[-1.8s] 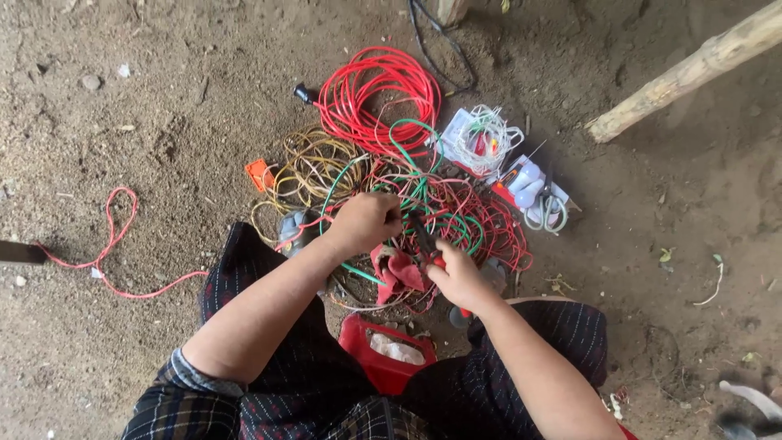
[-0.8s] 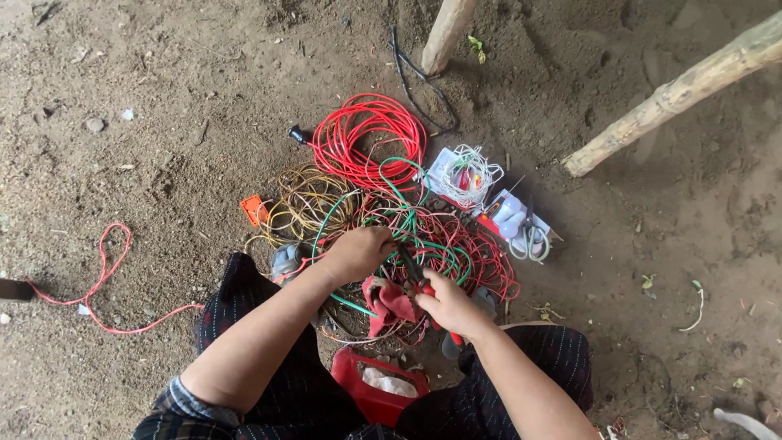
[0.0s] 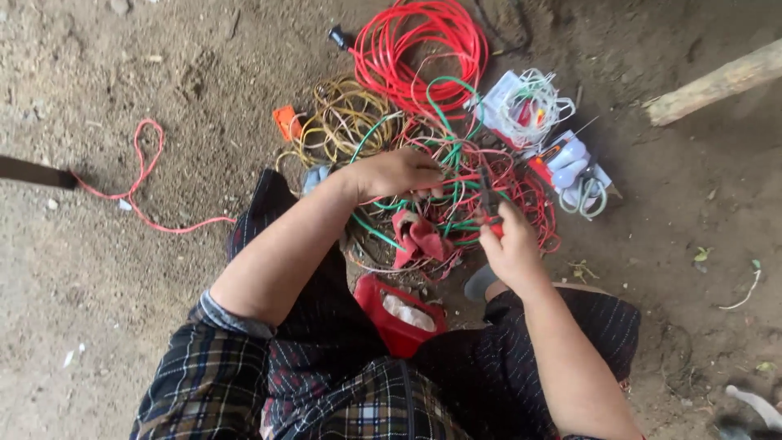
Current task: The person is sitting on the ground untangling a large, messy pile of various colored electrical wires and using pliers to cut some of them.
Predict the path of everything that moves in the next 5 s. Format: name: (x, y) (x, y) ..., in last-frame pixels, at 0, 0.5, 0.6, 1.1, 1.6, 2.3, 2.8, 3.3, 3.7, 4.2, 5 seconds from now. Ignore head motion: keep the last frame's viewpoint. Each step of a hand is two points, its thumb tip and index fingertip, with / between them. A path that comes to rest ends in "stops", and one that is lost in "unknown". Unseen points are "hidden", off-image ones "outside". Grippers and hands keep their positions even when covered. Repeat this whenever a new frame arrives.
red and black pliers: (491, 215) (486, 215) (479, 219) (468, 221) (469, 219) (531, 186) (545, 187) (540, 180) (520, 178) (522, 184) (511, 207)
thin pinkish-red wire: (450, 181) (427, 197) (447, 186) (328, 192) (340, 174) (277, 169) (300, 66) (285, 177) (335, 198) (477, 153) (490, 165)
left hand: (440, 175)/(438, 193) (447, 195)/(441, 197) (440, 198)/(433, 196) (449, 174)/(446, 179) (442, 187)/(440, 181) (394, 127)/(393, 124) unknown
right hand: (479, 228)/(484, 212) (473, 232)/(476, 219) (469, 237)/(473, 225) (462, 234)/(453, 212) (463, 233)/(469, 214) (525, 203)/(521, 169) (544, 193)/(539, 161) (539, 182)/(536, 157) (508, 183)/(513, 165) (504, 189)/(508, 172) (488, 216)/(500, 209)

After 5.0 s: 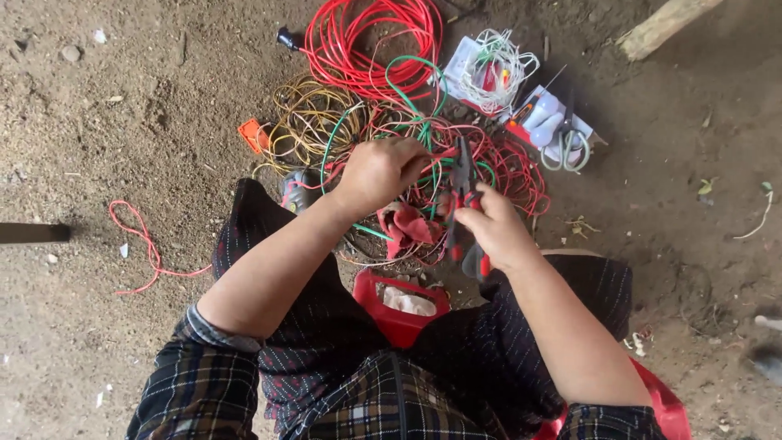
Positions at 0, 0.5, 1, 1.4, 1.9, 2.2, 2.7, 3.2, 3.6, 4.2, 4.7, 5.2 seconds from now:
red and black pliers: (467, 196) (455, 200) (462, 189) (451, 199) (469, 189) (469, 189) (448, 199) (447, 198) (448, 198) (441, 206) (453, 196) (451, 200)
thin pinkish-red wire: (437, 158) (427, 162) (422, 158) (325, 174) (420, 171) (426, 168) (328, 183) (399, 190) (405, 178) (315, 196) (418, 169) (364, 200)
left hand: (422, 160)/(421, 154) (422, 170)/(423, 168) (412, 156)/(418, 170) (420, 158)/(413, 154) (411, 175)/(421, 179) (417, 179)/(423, 177) (412, 149)/(409, 154) (417, 167)/(422, 177) (417, 166)/(421, 182) (412, 167)/(407, 166) (406, 175)/(410, 181) (412, 168)/(418, 180)
right hand: (446, 209)/(457, 200) (449, 214)/(452, 187) (453, 204)/(452, 192) (435, 214)/(445, 194) (463, 199)/(461, 171) (460, 204)/(462, 188) (440, 209)/(449, 202) (444, 209)/(442, 185) (447, 211)/(427, 181) (436, 219)/(432, 204) (451, 211)/(454, 190) (435, 213)/(437, 198)

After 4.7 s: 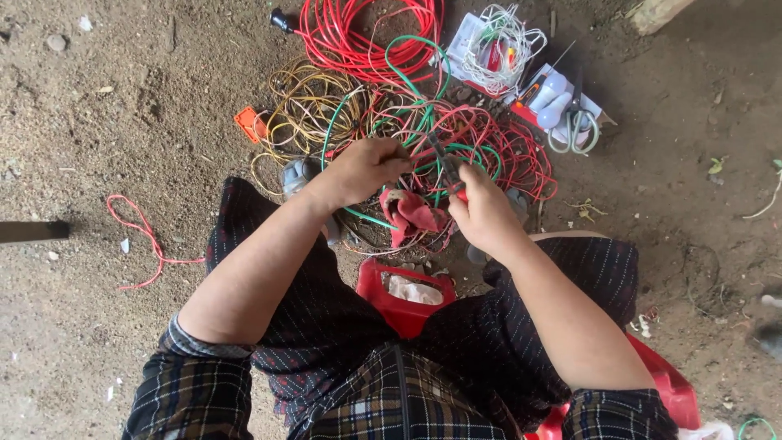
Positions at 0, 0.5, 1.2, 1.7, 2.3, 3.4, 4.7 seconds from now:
red and black pliers: (455, 183) (453, 188) (447, 188) (445, 188) (439, 196) (462, 180) (443, 185)
thin pinkish-red wire: (417, 156) (362, 192) (411, 147) (303, 159) (408, 159) (418, 158) (415, 138)
left hand: (405, 164)/(409, 170) (410, 156)/(417, 168) (410, 159)/(414, 164) (414, 153)/(409, 152) (402, 166)/(406, 166) (408, 174)/(410, 169) (414, 164)/(410, 156)
right hand: (453, 199)/(455, 177) (436, 202)/(438, 186) (442, 202)/(441, 184) (438, 202)/(439, 182) (425, 211)/(432, 199) (451, 192)/(442, 181) (439, 203)/(447, 181)

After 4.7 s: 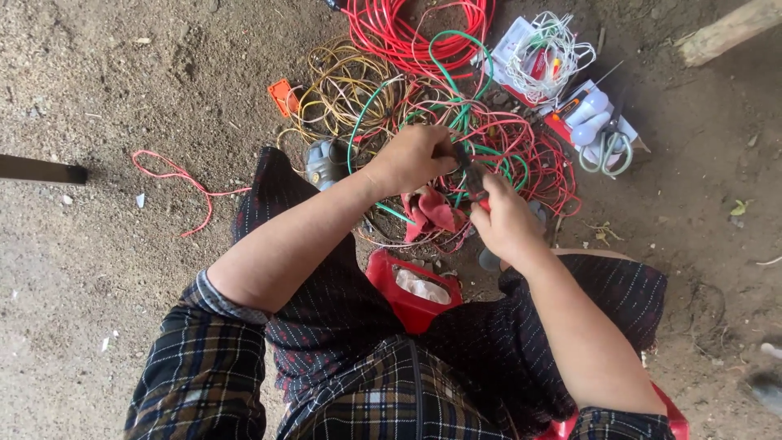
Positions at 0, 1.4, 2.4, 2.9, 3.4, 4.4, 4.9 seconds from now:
red and black pliers: (478, 192) (498, 182) (483, 192) (476, 201) (491, 195) (525, 176) (549, 157)
thin pinkish-red wire: (458, 141) (345, 149) (348, 156) (346, 165) (451, 174) (449, 140) (334, 110)
left hand: (453, 166)/(450, 157) (448, 167)/(440, 164) (448, 158)/(446, 156) (450, 156)/(445, 156) (437, 183)/(442, 180) (435, 138)/(440, 152) (264, 123)/(265, 123)
right hand: (471, 209)/(482, 188) (488, 194)/(491, 172) (479, 202)/(481, 179) (470, 211)/(469, 193) (487, 200)/(478, 170) (512, 185)/(513, 166) (537, 167)/(539, 144)

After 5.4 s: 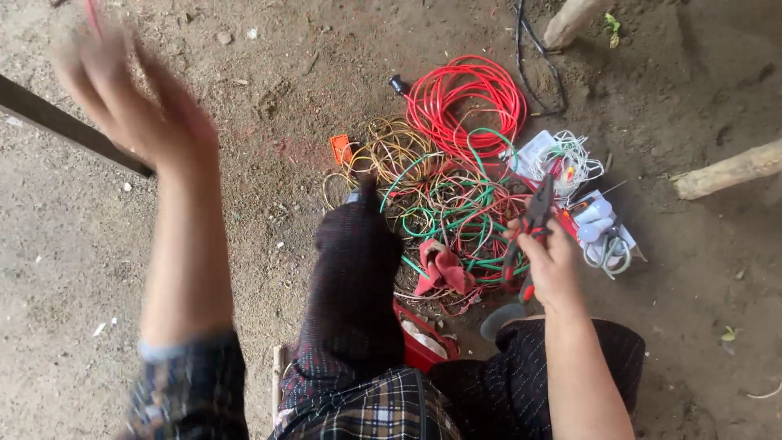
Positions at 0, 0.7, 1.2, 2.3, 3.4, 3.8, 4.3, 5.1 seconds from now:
red and black pliers: (533, 229) (529, 242) (526, 236) (529, 247) (518, 250) (511, 250) (512, 251) (503, 253)
thin pinkish-red wire: (287, 147) (320, 141) (444, 190) (504, 204) (403, 197) (496, 205) (407, 172) (394, 201)
right hand: (525, 239)/(529, 206) (518, 253)/(519, 226) (515, 243)/(515, 228) (510, 256)/(513, 245) (506, 259)/(513, 248) (496, 256)/(497, 243) (497, 262)/(499, 246) (486, 259)/(489, 247)

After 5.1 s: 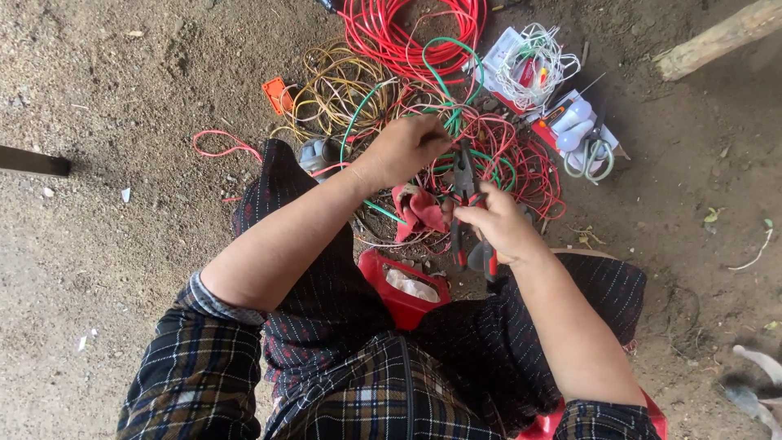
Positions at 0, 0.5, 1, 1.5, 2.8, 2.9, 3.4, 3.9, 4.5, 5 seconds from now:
red and black pliers: (469, 199) (473, 196) (476, 192) (471, 194) (473, 200) (476, 195) (476, 194) (491, 189) (479, 194) (501, 187)
thin pinkish-red wire: (336, 167) (342, 148) (349, 143) (344, 147) (359, 156) (350, 162) (346, 146) (453, 147) (361, 129) (439, 172)
left hand: (445, 147)/(441, 145) (442, 155)/(435, 150) (441, 140)/(430, 147) (441, 156)/(435, 153) (451, 145)/(439, 150) (446, 146)/(439, 152) (440, 164)/(441, 157) (439, 144)/(431, 153) (442, 143)/(435, 150) (456, 146)/(461, 171)
right hand: (451, 210)/(453, 196) (461, 206)/(469, 193) (459, 204)/(462, 191) (457, 205)/(464, 196) (460, 215)/(460, 194) (462, 210)/(468, 189) (467, 207)/(473, 192) (470, 200)/(481, 188) (463, 209)/(467, 192) (486, 194)/(492, 180)

